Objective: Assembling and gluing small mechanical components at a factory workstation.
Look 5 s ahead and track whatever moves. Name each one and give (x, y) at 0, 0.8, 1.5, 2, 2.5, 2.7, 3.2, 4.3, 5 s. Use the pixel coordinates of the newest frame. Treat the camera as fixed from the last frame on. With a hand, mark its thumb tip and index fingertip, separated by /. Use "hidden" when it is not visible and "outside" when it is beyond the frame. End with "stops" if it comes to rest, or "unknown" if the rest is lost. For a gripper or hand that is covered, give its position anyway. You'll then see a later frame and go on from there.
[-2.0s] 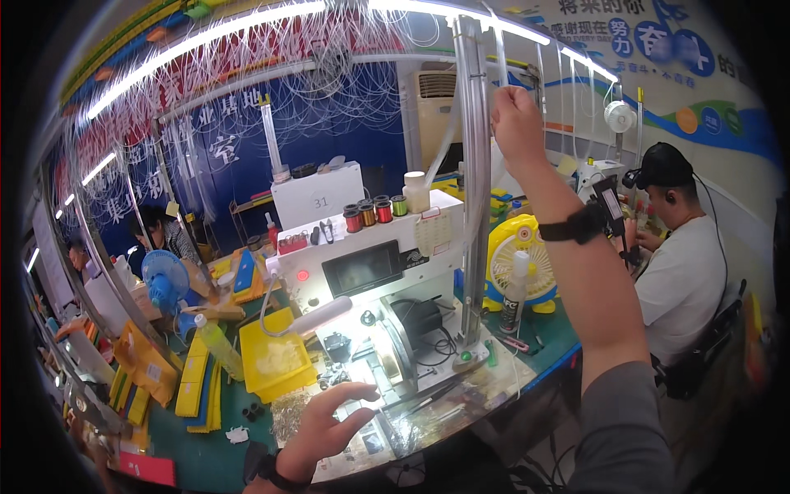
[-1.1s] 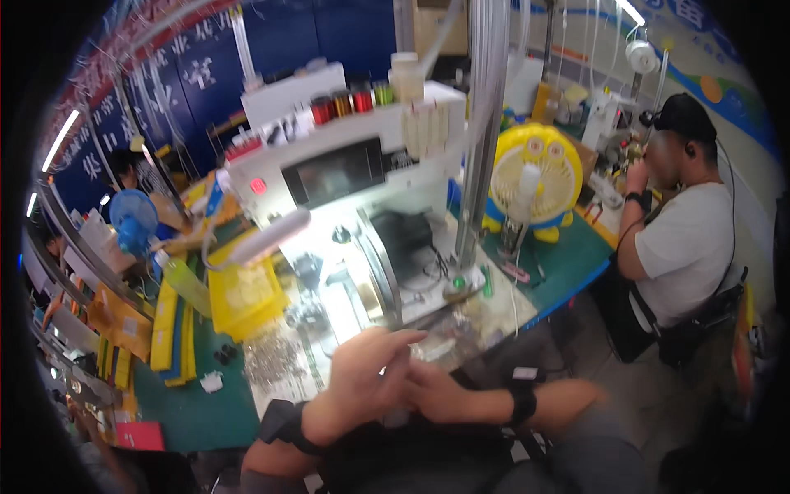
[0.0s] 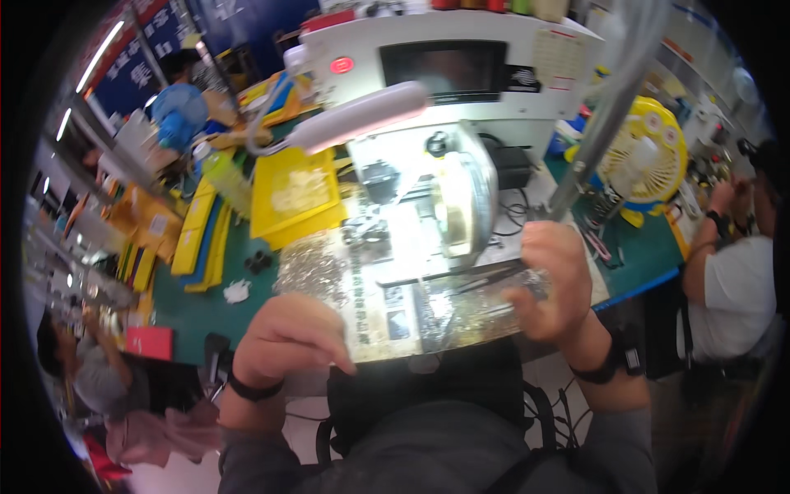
left hand: (322, 351)/(336, 349) (335, 281)/(353, 277) (256, 324)/(270, 320) (262, 324)/(269, 321) (264, 324)/(271, 321) (264, 325)/(272, 323) (269, 328)/(276, 325) (284, 325)/(288, 320) (371, 309)/(379, 306)
right hand: (527, 256)/(536, 251) (530, 213)/(531, 198) (365, 336)/(358, 314) outside outside outside (375, 326)/(363, 308) (401, 362)/(393, 351) (380, 318)/(379, 306)

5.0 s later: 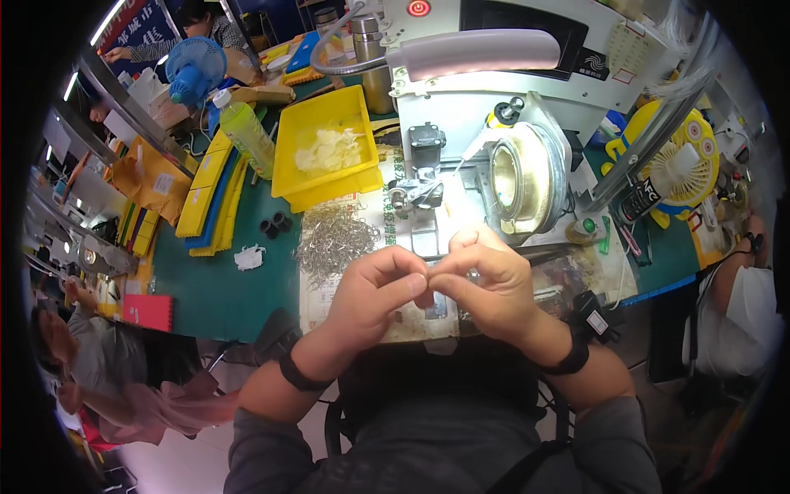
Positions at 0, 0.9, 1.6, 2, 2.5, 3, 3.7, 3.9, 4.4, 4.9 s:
left hand: (421, 281)/(428, 279) (404, 214)/(394, 214) (406, 216)/(391, 220) (409, 219)/(395, 221) (451, 249)/(463, 222) (353, 236)/(358, 232) (365, 230)/(375, 214) (383, 223)/(382, 204) (409, 214)/(399, 213) (371, 208)/(367, 195)
right hand: (432, 292)/(433, 278) (453, 180)/(450, 186) (442, 182)/(445, 190) (444, 181)/(445, 189) (531, 263)/(512, 259) (617, 172)/(598, 167) (631, 201)/(611, 195) (562, 275)/(550, 255) (443, 183)/(438, 187) (444, 182)/(432, 178)

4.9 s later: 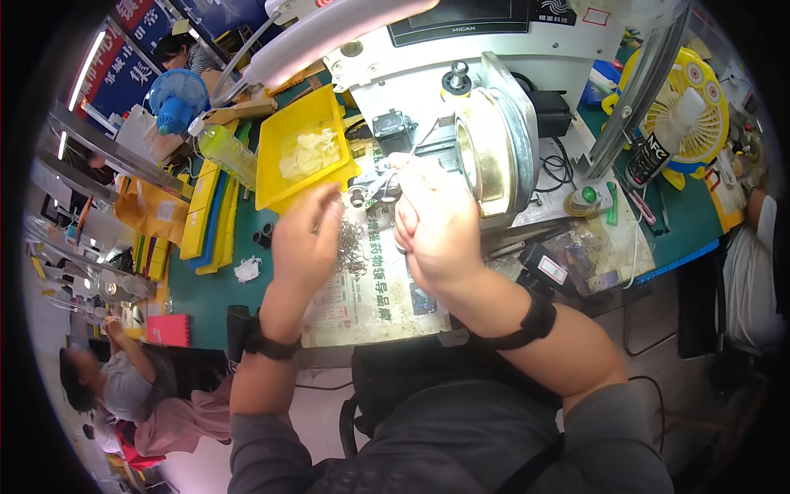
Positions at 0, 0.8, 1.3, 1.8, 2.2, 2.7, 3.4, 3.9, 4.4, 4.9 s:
left hand: (346, 209)/(342, 196) (404, 234)/(408, 227) (401, 283)/(393, 265) (391, 211)/(380, 221) (397, 235)/(385, 207) (386, 208)/(376, 211) (360, 149)/(367, 144) (394, 190)/(400, 179) (405, 249)/(415, 240) (345, 130)/(347, 120)
right hand: (407, 172)/(395, 171) (420, 197)/(410, 207) (418, 181)/(409, 191) (410, 185)/(408, 176) (438, 199)/(434, 205) (413, 170)/(411, 179) (422, 200)/(423, 214) (441, 200)/(431, 216) (470, 271)/(461, 250) (472, 272)/(448, 251)

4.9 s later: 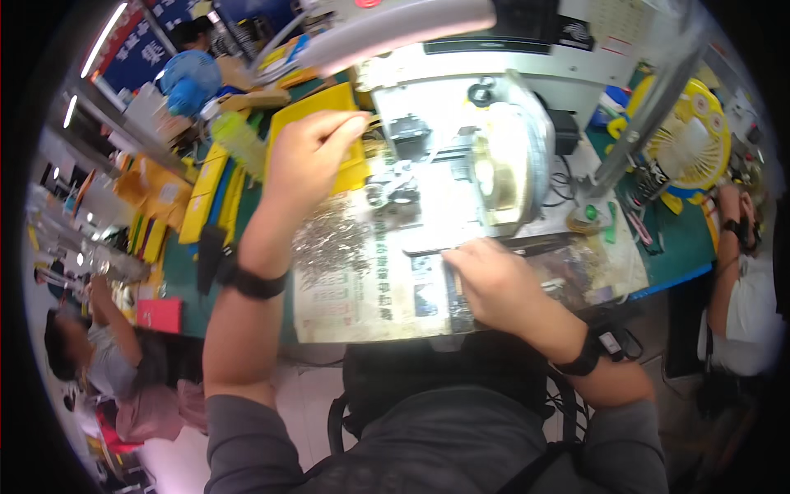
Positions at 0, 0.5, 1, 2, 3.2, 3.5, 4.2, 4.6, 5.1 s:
left hand: (349, 131)/(352, 121) (341, 201)/(354, 188) (330, 195)/(331, 191) (344, 213)/(351, 203) (409, 298)/(417, 287) (399, 159)/(403, 167) (409, 261)/(418, 249) (407, 254)/(415, 248) (406, 249)/(410, 247)
right hand: (465, 277)/(443, 256) (456, 279)/(435, 252) (454, 276)/(429, 252) (428, 206)/(424, 216) (422, 218)/(417, 237) (414, 183)/(419, 196) (431, 298)/(419, 285) (479, 282)/(481, 253) (498, 267)/(490, 247)

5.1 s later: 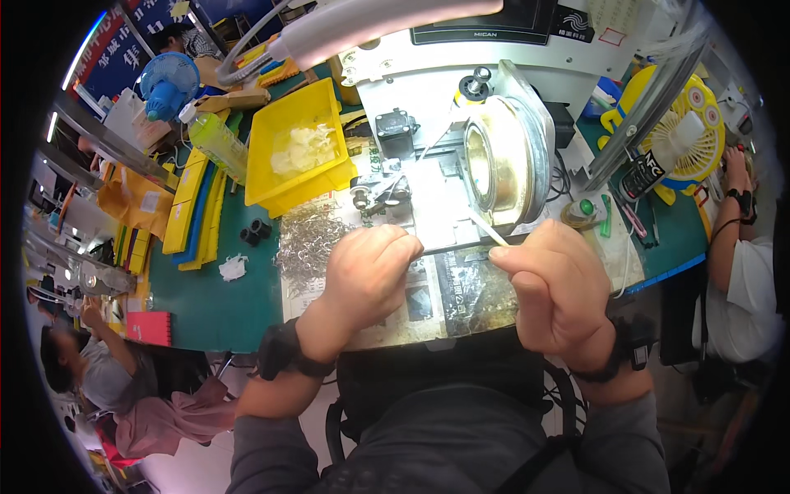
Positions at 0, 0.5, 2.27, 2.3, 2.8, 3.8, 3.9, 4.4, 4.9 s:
green drink bottle with white cap: (219, 143) (219, 143) (219, 143) (219, 143) (219, 143) (210, 138) (204, 136) (197, 146) (226, 142)
left hand: (408, 251)/(413, 250) (390, 259)/(399, 251) (355, 218)/(356, 210) (355, 216)/(355, 209) (359, 222)/(356, 222) (198, 112)/(184, 119) (179, 106)/(173, 111) (181, 119)/(175, 119) (230, 119)/(208, 118)
right hand: (514, 277)/(506, 255) (462, 302)/(463, 273) (565, 237)/(580, 197) stops

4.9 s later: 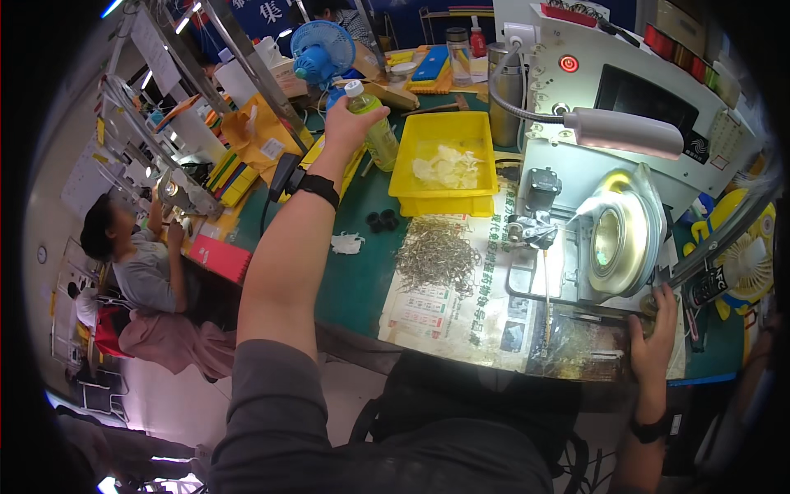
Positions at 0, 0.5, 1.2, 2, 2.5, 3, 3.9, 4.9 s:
black thread snips: (597, 317) (597, 317) (597, 317) (583, 324) (565, 289) (559, 245) (588, 313) (615, 324)
left hand: (387, 111)/(361, 99) (393, 141)/(385, 131) (440, 198)/(437, 200) (489, 227)/(493, 234) (528, 223)/(530, 228) (522, 260)/(525, 260) (421, 132)/(409, 131) (472, 246)/(468, 240)
right hand: (639, 319)/(657, 289) (639, 320)/(658, 290) (634, 322)/(656, 293) (590, 335)/(596, 327) (562, 288)/(538, 297) (564, 246)/(542, 271) (585, 341)/(596, 313) (539, 288)/(535, 288)

